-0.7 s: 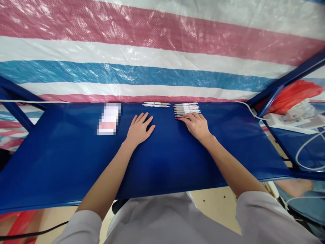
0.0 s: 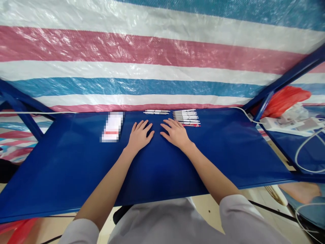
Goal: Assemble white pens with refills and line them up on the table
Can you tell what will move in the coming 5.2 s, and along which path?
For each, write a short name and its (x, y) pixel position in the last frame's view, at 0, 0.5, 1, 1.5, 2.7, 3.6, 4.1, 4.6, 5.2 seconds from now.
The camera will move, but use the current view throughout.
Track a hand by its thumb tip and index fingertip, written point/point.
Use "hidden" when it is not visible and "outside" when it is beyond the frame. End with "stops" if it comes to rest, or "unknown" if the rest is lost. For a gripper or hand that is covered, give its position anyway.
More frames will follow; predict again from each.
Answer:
white pen barrel: (152, 113) (155, 112) (156, 113) (157, 118) (160, 124) (158, 127) (158, 127) (158, 126) (158, 128)
left hand: (152, 131)/(152, 125) (156, 120)/(159, 115) (157, 117)/(160, 114) (155, 119)/(158, 118) (162, 127)/(161, 126) (160, 129)/(160, 128) (160, 126)/(161, 128) (160, 129)/(161, 125) (161, 129)/(162, 127)
right hand: (162, 132)/(161, 124) (159, 134)/(157, 125) (159, 133)/(157, 126) (160, 133)/(157, 127) (167, 115)/(169, 115) stops

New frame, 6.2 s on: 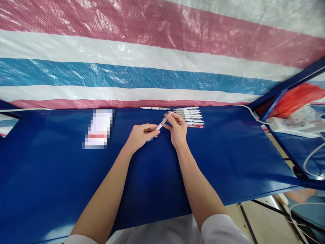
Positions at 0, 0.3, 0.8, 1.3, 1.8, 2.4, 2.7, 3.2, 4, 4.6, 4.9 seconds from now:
white pen barrel: (157, 129) (156, 134) (157, 129) (154, 133) (157, 128) (157, 128) (157, 132) (156, 136) (156, 135) (157, 129) (154, 138)
left hand: (161, 132)/(160, 127) (159, 132)/(161, 133) (161, 132)/(160, 128) (158, 130)/(161, 132) (159, 130)/(160, 127) (161, 131)/(159, 126) (160, 131)/(162, 129) (160, 131)/(162, 136) (160, 131)/(163, 135) (160, 131)/(161, 132) (161, 132)/(162, 127)

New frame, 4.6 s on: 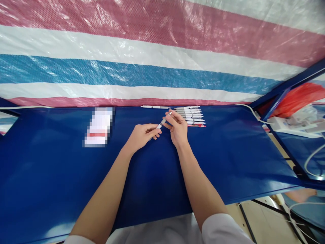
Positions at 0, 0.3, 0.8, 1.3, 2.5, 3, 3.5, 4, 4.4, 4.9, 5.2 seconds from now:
white pen barrel: (158, 127) (155, 137) (154, 139) (152, 136) (155, 135) (154, 132) (156, 133) (157, 134) (159, 135) (148, 124) (149, 122)
white pen tip section with gray grip: (165, 119) (168, 118) (173, 115) (188, 110) hidden hidden hidden hidden hidden hidden hidden
thin dark pen refill: hidden (162, 126) (165, 124) (159, 118) (162, 118) (161, 116) (165, 127) (164, 130) (166, 126) (171, 123) (166, 123)
left hand: (161, 130)/(162, 131) (162, 130)/(163, 126) (162, 132)/(164, 130) (156, 130)/(159, 126) (160, 129)/(161, 124) (159, 126)/(160, 121) (163, 136)/(163, 128) (162, 136)/(163, 131) (163, 138)/(165, 133) (149, 118)/(148, 115) (149, 118)/(148, 114)
right hand: (167, 116)/(169, 111) (170, 116)/(171, 110) (178, 113)/(180, 106) (189, 110)/(191, 103) (181, 127)/(175, 127) (174, 128)/(171, 121) (172, 125)/(170, 119) (166, 127)/(166, 125) (170, 119)/(168, 115) (178, 112)/(176, 109) (170, 114)/(168, 111)

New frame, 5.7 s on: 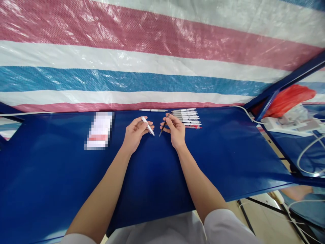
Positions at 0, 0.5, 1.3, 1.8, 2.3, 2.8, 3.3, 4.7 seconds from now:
left hand: (148, 123)/(148, 118) (149, 124)/(147, 119) (154, 130)/(153, 128) (153, 128)/(151, 127) (151, 126)/(148, 122) (148, 123)/(144, 119) (146, 123)/(143, 118) (147, 125)/(146, 119)
right hand: (167, 119)/(166, 115) (168, 119)/(167, 115) (167, 120)/(167, 115) (166, 119)/(166, 116) (166, 120)/(166, 116) (164, 123)/(163, 122) (164, 125)/(161, 124) (168, 119)/(168, 116)

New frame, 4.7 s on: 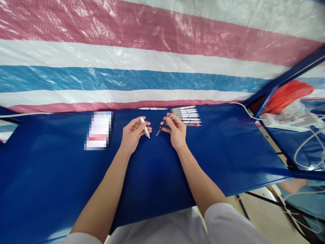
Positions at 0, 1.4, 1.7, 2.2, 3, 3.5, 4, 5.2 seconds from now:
thin dark pen refill: (161, 126) (157, 131) (157, 121) (154, 117) (151, 123) (151, 118) (151, 117) (155, 120)
left hand: (147, 124)/(146, 118) (146, 126)/(143, 118) (149, 127)/(151, 121) (151, 128)/(155, 127) (150, 128)/(152, 124) (149, 129)/(151, 123) (150, 128)/(150, 124) (153, 131)/(153, 126)
right hand: (167, 118)/(167, 114) (160, 124)/(160, 120) (162, 112)/(162, 108) (158, 110)/(161, 106) (151, 122)/(154, 121) (154, 123)/(154, 115) (175, 130)/(169, 128) (175, 130)/(171, 130)

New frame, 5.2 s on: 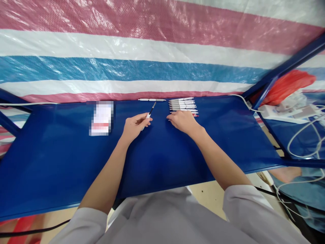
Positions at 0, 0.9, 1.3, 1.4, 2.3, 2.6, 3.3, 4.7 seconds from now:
white pen barrel: (147, 118) (143, 118) (142, 119) (142, 119) (145, 118) (148, 118) (151, 119) (149, 126)
white pen tip section with gray grip: hidden (161, 114) (162, 107) (164, 106) (155, 108) (156, 109) (158, 112) (158, 113)
left hand: (150, 119)/(151, 115) (147, 119)/(147, 114) (146, 119)/(148, 114) (146, 119)/(148, 114) (149, 120)/(150, 115) (152, 119)/(154, 117) (154, 120)/(155, 118) (153, 120)/(156, 125)
right hand: (172, 119)/(169, 120) (163, 108)/(164, 105) (166, 102)/(167, 99) (168, 101)/(170, 99) (158, 105)/(160, 102) (159, 104)/(160, 103) (158, 106)/(163, 107) (159, 108)/(160, 107)

